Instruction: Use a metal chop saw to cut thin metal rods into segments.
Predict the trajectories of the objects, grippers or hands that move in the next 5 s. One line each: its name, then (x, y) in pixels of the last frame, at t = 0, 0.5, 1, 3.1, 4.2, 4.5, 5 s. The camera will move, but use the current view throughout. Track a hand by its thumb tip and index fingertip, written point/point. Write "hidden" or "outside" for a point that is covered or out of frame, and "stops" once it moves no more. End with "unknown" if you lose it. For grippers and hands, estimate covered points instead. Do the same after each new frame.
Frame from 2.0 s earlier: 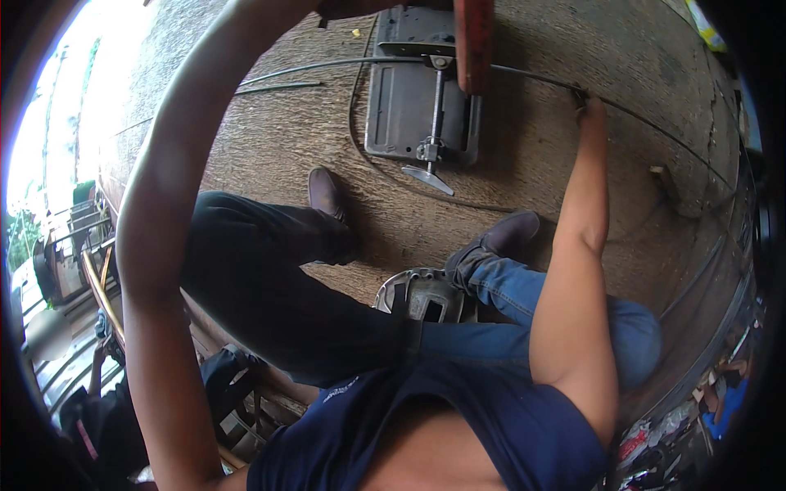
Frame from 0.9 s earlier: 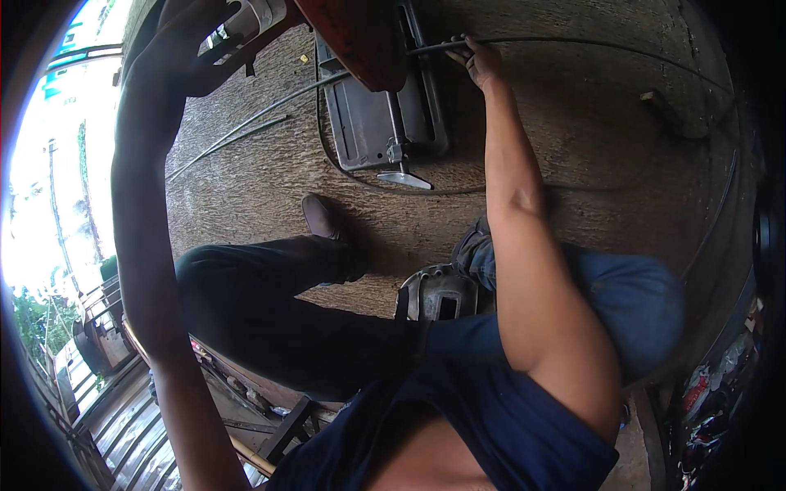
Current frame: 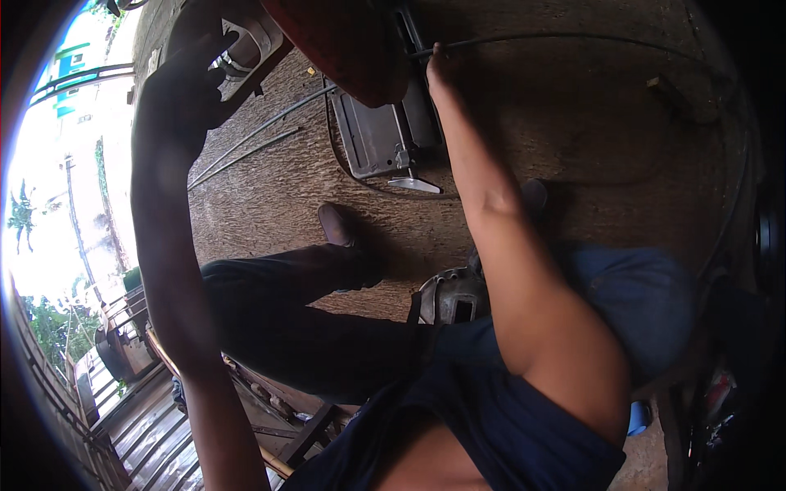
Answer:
chop saw head with handle and red blade guard: (295, 34) (288, 40) (287, 42) (302, 55) (318, 77) (321, 77) (324, 81)
left hand: (202, 55)/(213, 40) (206, 67)/(210, 44) (207, 61)/(207, 50) (249, 91)/(257, 82) (284, 135)/(276, 111) (280, 140)/(275, 115) (278, 133)/(277, 114)

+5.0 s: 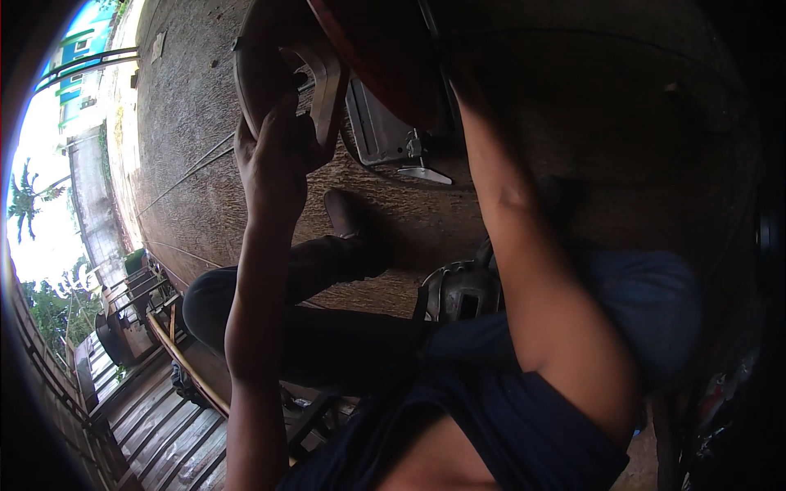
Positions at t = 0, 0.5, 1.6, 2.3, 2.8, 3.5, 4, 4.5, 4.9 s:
chop saw head with handle and red blade guard: (338, 61) (311, 50) (292, 46) (285, 47) (296, 38) (285, 46) (295, 37) (292, 41) (285, 44)
left hand: (285, 116)/(285, 96) (299, 89)/(300, 79) (306, 89)/(292, 69) (300, 88)/(286, 68) (309, 82)/(292, 61) (310, 80)/(296, 60) (312, 78)/(295, 57) (308, 84)/(294, 62) (303, 87)/(293, 68)

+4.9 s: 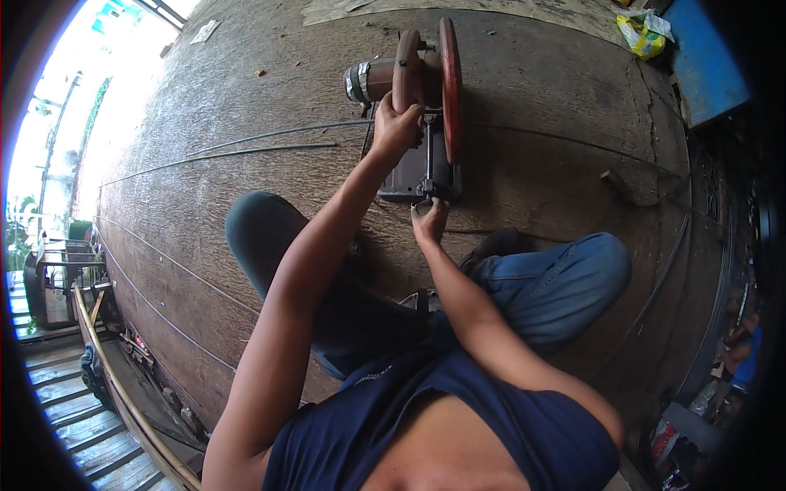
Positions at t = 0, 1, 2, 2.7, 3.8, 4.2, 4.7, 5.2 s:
chop saw head with handle and red blade guard: (420, 80) (425, 78) (421, 79) (427, 77) (435, 104) (432, 75) (442, 48) (438, 44)
left hand: (422, 106)/(409, 95) (429, 104)/(414, 94) (429, 105)/(411, 92) (430, 105)/(413, 95) (428, 95)/(418, 89) (433, 84)/(425, 93) (435, 45)/(446, 31) (407, 53)/(421, 36)
right hand: (418, 205)/(434, 196) (426, 205)/(436, 196) (432, 197)/(435, 197) (456, 176)/(464, 190) (456, 180)/(461, 187) (479, 183)/(487, 187) (436, 67)/(472, 59) (445, 60)/(461, 59)

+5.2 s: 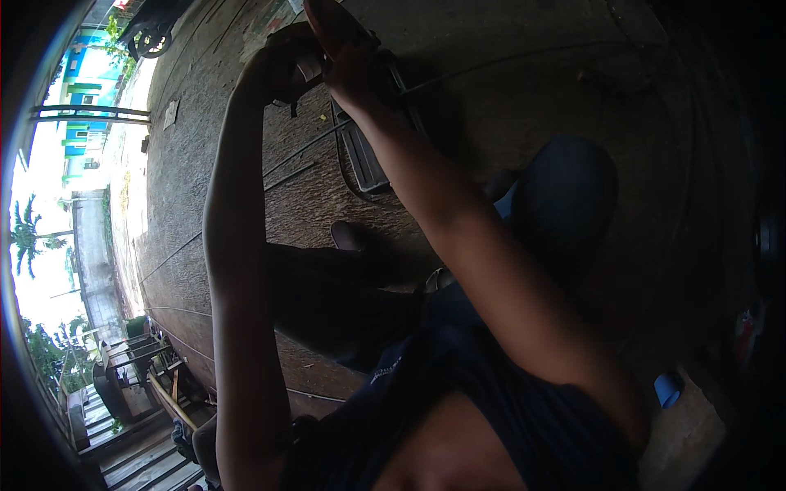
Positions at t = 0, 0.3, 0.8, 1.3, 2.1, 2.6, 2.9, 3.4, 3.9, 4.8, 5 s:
chop saw head with handle and red blade guard: (322, 45) (328, 40) (313, 43) (319, 43) (323, 45) (329, 44) (338, 54) (340, 67) (334, 72) (340, 75) (342, 75)
left hand: (303, 69)/(307, 47) (308, 64)/(311, 46) (311, 69)/(307, 55) (308, 64)/(315, 46) (300, 65)/(305, 51) (303, 68)/(306, 53) (310, 83)/(308, 73) (322, 101)/(317, 98) (309, 102)/(314, 98) (333, 121)/(321, 97) (340, 121)/(323, 98)
right hand: (333, 56)/(350, 46) (331, 51)/(346, 39) (335, 55)/(347, 40) (333, 54)/(353, 37) (332, 59)/(362, 40) (338, 60)/(364, 40) (352, 71)/(379, 42) (357, 89)/(379, 64) (354, 97)/(374, 69) (363, 99)/(375, 77) (365, 100)/(374, 79)

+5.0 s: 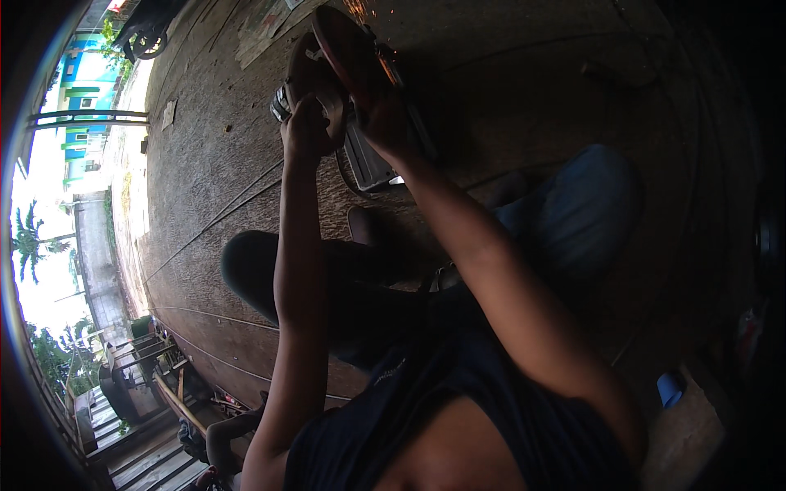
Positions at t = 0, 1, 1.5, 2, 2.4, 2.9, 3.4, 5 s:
left hand: (333, 121)/(315, 99) (319, 102)/(321, 102) (324, 105)/(323, 105) (319, 104)/(323, 101) (317, 103)/(323, 102) (321, 104)/(324, 106) (318, 105)/(323, 104) (327, 110)/(319, 102)

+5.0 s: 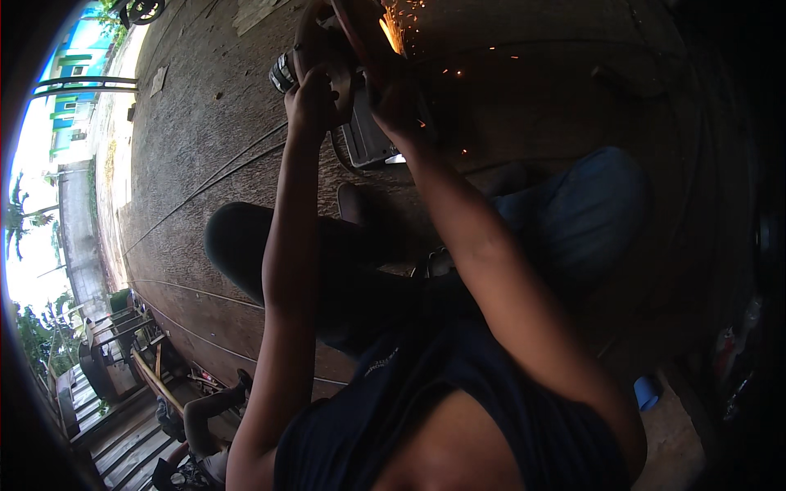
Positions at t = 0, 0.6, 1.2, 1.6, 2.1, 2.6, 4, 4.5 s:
chop saw head with handle and red blade guard: (343, 47) (342, 48) (341, 49) (343, 51) (340, 52) (341, 53) (345, 56) (322, 33)
left hand: (331, 78)/(322, 70) (325, 74)/(327, 75) (339, 90)/(325, 72) (321, 72)/(327, 78) (326, 76)/(328, 77) (327, 76)/(330, 80) (332, 83)/(337, 85) (285, 36)/(296, 43)
right hand: (371, 77)/(381, 57) (368, 77)/(380, 55) (367, 78)/(378, 57) (368, 80)/(379, 57) (367, 79)/(380, 57) (369, 83)/(382, 60) (379, 88)/(388, 67) (350, 45)/(373, 21)

